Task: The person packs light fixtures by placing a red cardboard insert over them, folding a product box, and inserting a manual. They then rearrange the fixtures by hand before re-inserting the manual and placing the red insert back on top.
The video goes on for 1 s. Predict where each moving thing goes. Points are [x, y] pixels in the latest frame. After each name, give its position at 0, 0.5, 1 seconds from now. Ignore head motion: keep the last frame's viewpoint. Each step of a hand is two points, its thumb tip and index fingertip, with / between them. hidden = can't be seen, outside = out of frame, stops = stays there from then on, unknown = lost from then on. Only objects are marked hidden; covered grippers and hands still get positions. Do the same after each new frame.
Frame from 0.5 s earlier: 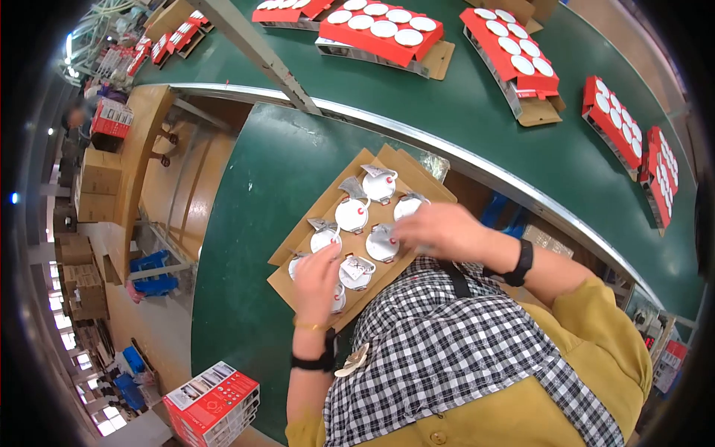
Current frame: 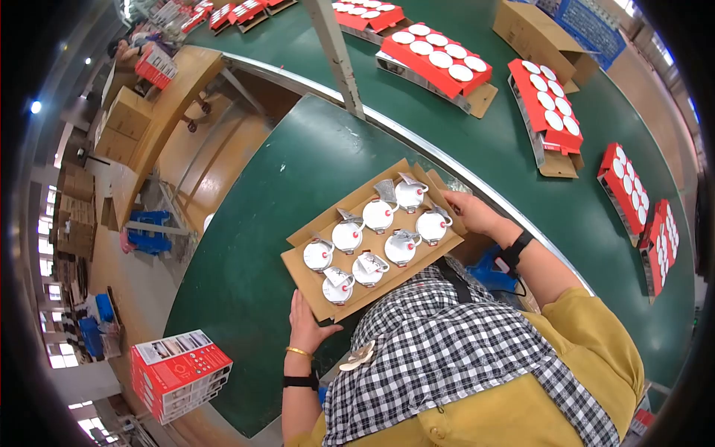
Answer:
left hand: [338, 329]/[305, 287] [344, 313]/[309, 284] [290, 283]/[287, 293]
right hand: [452, 216]/[434, 190] [460, 226]/[439, 191] [433, 196]/[440, 194]

